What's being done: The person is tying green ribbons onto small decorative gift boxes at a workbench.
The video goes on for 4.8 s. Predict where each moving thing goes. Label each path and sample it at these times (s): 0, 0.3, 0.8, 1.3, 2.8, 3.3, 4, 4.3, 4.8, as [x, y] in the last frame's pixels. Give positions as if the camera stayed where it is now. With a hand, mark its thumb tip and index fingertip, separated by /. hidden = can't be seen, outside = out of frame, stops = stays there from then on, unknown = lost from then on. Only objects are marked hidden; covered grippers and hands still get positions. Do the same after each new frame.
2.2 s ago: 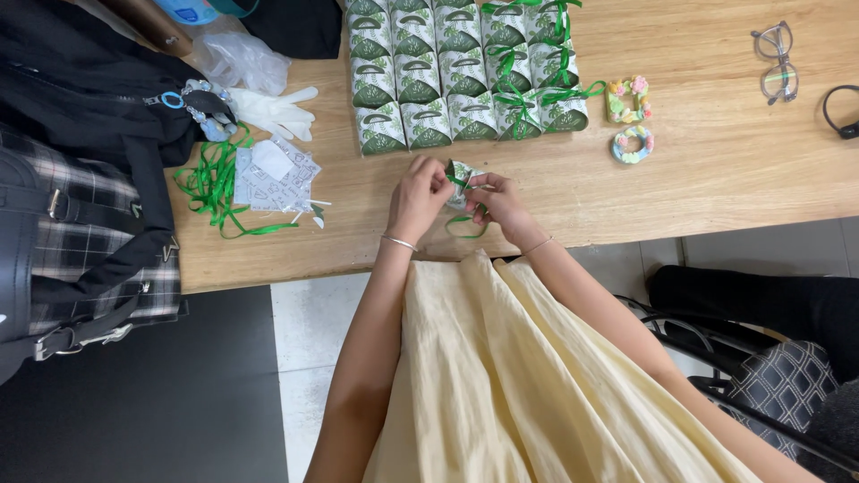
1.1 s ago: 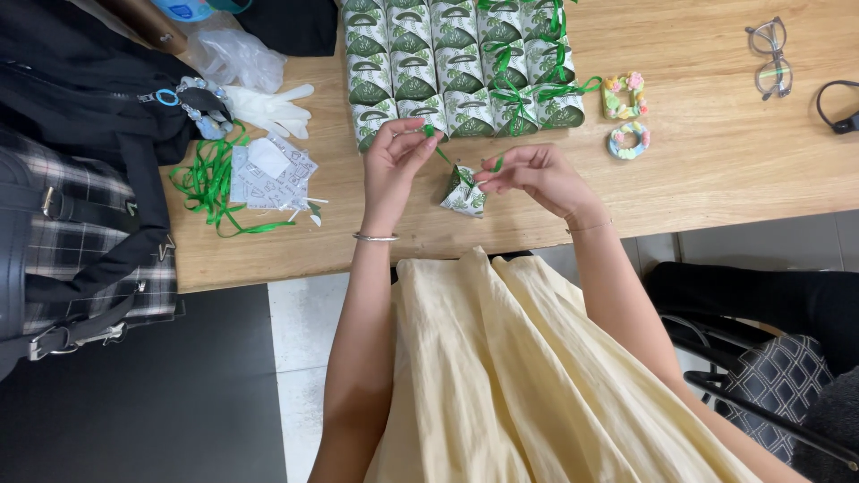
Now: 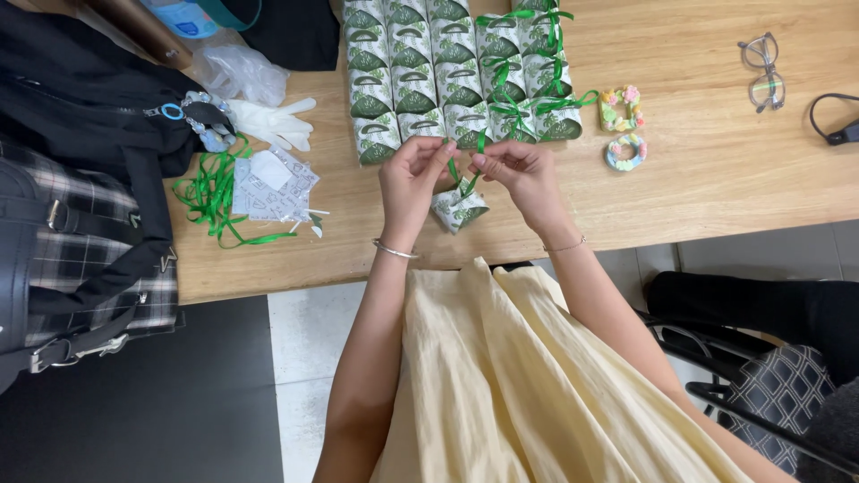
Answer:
green and white gift box: [459, 208] [461, 200] [447, 204] [445, 199] [443, 198] [443, 197] [437, 189] stops
green satin ribbon: [466, 188] [464, 175] [453, 179] [453, 175] [445, 179] [445, 174] [435, 172] [429, 183] [436, 182]
left hand: [449, 148]/[448, 143] [455, 146]/[456, 144] [469, 141]/[467, 139] [466, 142]/[463, 135] [448, 159]/[441, 153] [440, 158]/[435, 151] [375, 166]/[371, 161] [357, 187]/[353, 184] [350, 190]/[342, 194]
right hand: [479, 160]/[476, 156] [472, 159]/[471, 154] [461, 157]/[462, 147] [465, 146]/[466, 142] [452, 166]/[447, 150] [457, 169]/[451, 158] [497, 168]/[492, 171] [506, 170]/[505, 173] [528, 164]/[529, 169]

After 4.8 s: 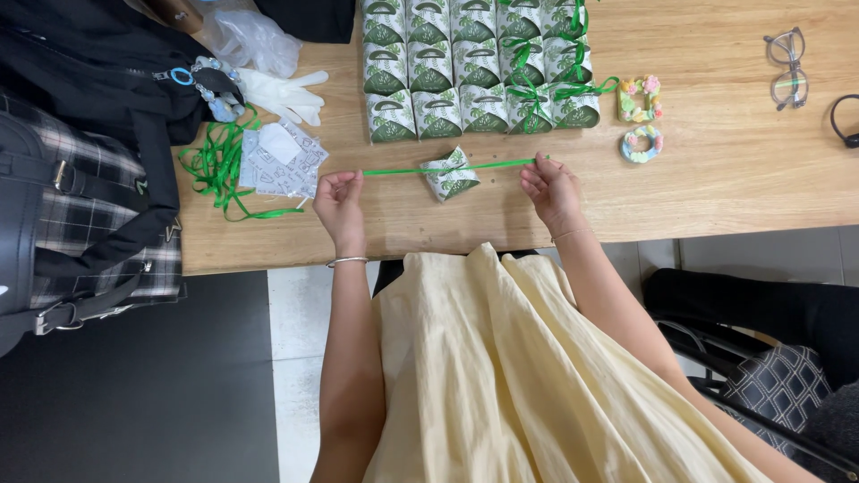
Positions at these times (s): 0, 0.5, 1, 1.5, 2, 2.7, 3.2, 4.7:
left hand: [359, 173]/[351, 176] [357, 160]/[347, 166] [439, 165]/[434, 159] [434, 175]/[426, 178] [430, 169]/[428, 183] [442, 157]/[442, 149] [451, 165]/[434, 151] [443, 169]/[433, 161]
right hand: [542, 155]/[541, 160] [533, 161]/[534, 163] [454, 168]/[465, 157] [467, 172]/[469, 170] [473, 190]/[470, 183] [460, 146]/[457, 144] [451, 149]/[448, 146] [450, 169]/[448, 163]

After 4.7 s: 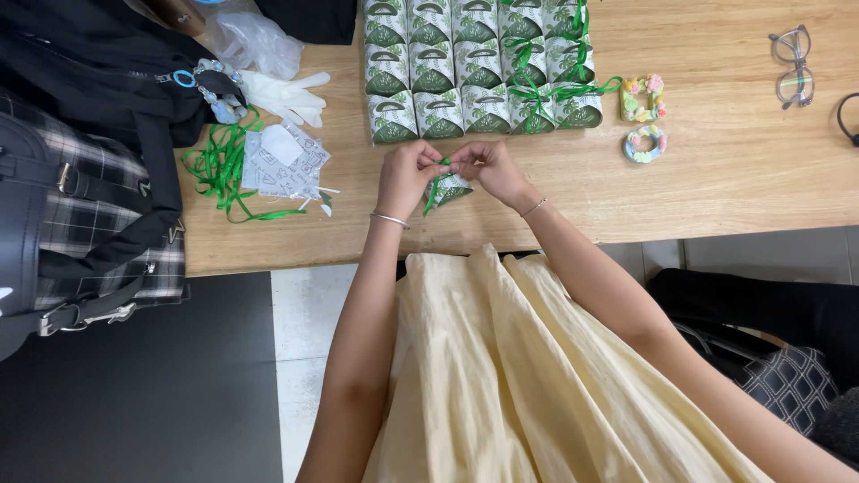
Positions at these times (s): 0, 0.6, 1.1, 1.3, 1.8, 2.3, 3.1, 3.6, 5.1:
green satin ribbon: [440, 174] [443, 184] [448, 176] [451, 182] [452, 177] [456, 179] [460, 173] [464, 175] [455, 178]
left hand: [446, 169]/[437, 161] [450, 168]/[441, 165] [450, 170]/[447, 165] [446, 165]/[446, 163] [450, 174]/[447, 165] [447, 178]/[449, 172] [438, 196]/[448, 169] [436, 205]/[455, 175] [440, 170]/[432, 168]

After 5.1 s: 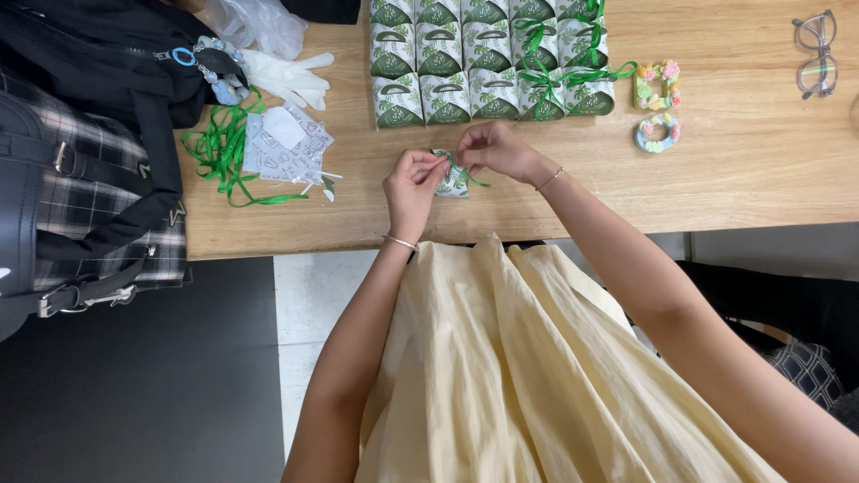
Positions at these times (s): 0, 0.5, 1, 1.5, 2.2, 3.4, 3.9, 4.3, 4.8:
green and white gift box: [451, 176] [454, 175] [454, 177] [448, 167] [440, 164] [429, 163] [500, 85] outside outside
green satin ribbon: [459, 170] [456, 164] [457, 166] [444, 160] [439, 157] [428, 158] [505, 64] outside outside
left hand: [445, 162]/[436, 160] [449, 171]/[438, 167] [453, 175]/[447, 168] [431, 164]/[441, 148] [434, 173]/[417, 155] [422, 213]/[409, 196] [422, 211]/[413, 202] [422, 201]/[416, 200] [423, 197]/[418, 197]
right hand: [461, 157]/[459, 157] [459, 155]/[457, 148] [462, 157]/[456, 145] [461, 152]/[463, 143] [465, 142]/[464, 127] [449, 163]/[440, 148] [525, 79]/[526, 67] outside outside

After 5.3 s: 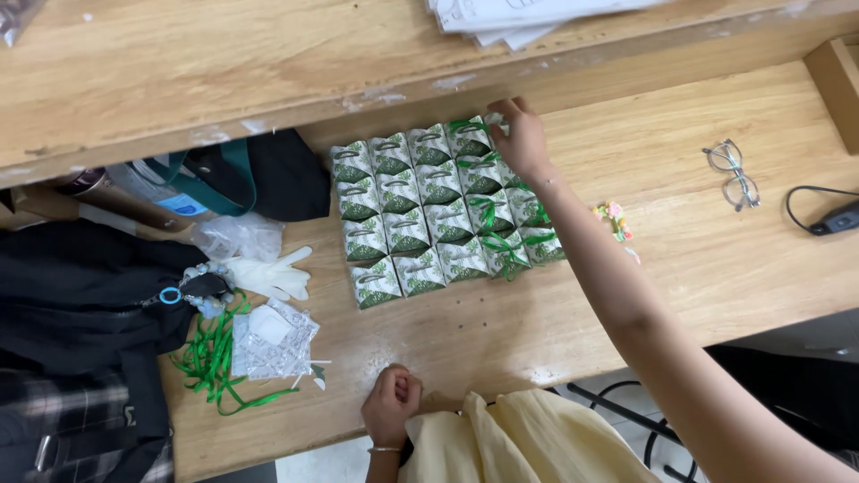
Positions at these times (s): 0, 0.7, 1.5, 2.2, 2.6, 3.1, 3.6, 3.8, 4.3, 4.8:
green and white gift box: [462, 260] [462, 257] [452, 325] [438, 353] [457, 339] [457, 339] [472, 327] [468, 326] [465, 322] [467, 334]
green satin ribbon: hidden hidden [254, 403] [305, 369] [399, 385] [488, 389] [492, 372] [481, 366] [479, 356] [491, 359]
left hand: [412, 378]/[406, 378] [386, 409]/[384, 403] [261, 390]/[233, 411] [351, 371]/[342, 370] [445, 409]/[441, 403] [476, 378]/[462, 371] [469, 334]/[462, 331] [465, 333]/[458, 326] [458, 327]/[461, 314] [462, 334]/[461, 327]
right hand: [491, 131]/[488, 111] [465, 258]/[458, 249] [457, 328]/[451, 327] [422, 369]/[408, 352] [431, 437]/[413, 387] [493, 378]/[493, 375] [490, 327]/[497, 330] [479, 329]/[486, 328] [469, 335]/[468, 327] [475, 331]/[470, 333]

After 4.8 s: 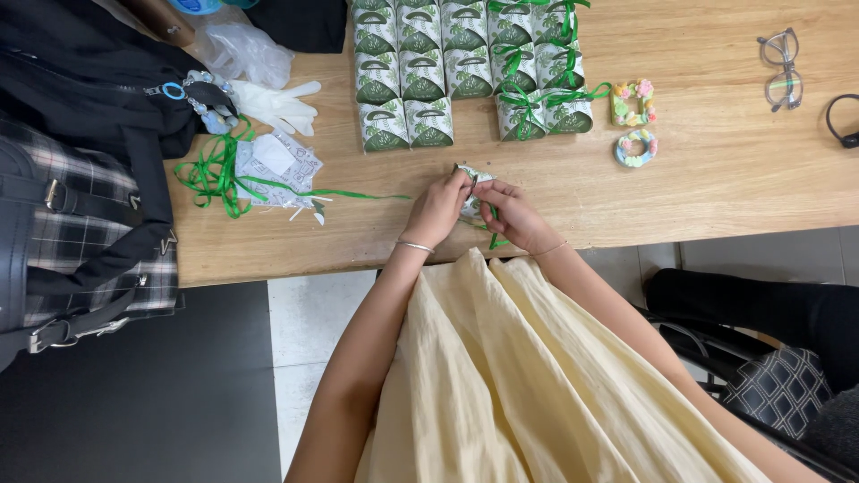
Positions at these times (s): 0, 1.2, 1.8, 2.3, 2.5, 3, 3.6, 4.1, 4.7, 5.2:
green and white gift box: [472, 192] [467, 193] [440, 191] [459, 186] [449, 187] [460, 189] [464, 196] [470, 196] stops
green satin ribbon: [491, 219] [474, 186] [472, 171] [466, 170] [461, 164] [465, 153] [465, 162] [477, 178] [484, 168] [481, 180]
left hand: [467, 189]/[467, 183] [425, 158]/[415, 164] [437, 141]/[454, 141] [446, 134]/[450, 128] [446, 128]/[448, 125] [469, 132]/[471, 125] [480, 132]/[477, 131] [487, 157]/[483, 149] [487, 151]/[476, 134] [490, 157]/[478, 145]
right hand: [481, 192]/[475, 194] [516, 193]/[503, 187] [519, 173]/[494, 161] [490, 147]/[477, 155] [489, 140]/[476, 142] [479, 142]/[469, 149] [467, 170]/[460, 169] [498, 148]/[486, 161] [495, 145]/[485, 144] [500, 144]/[484, 144]

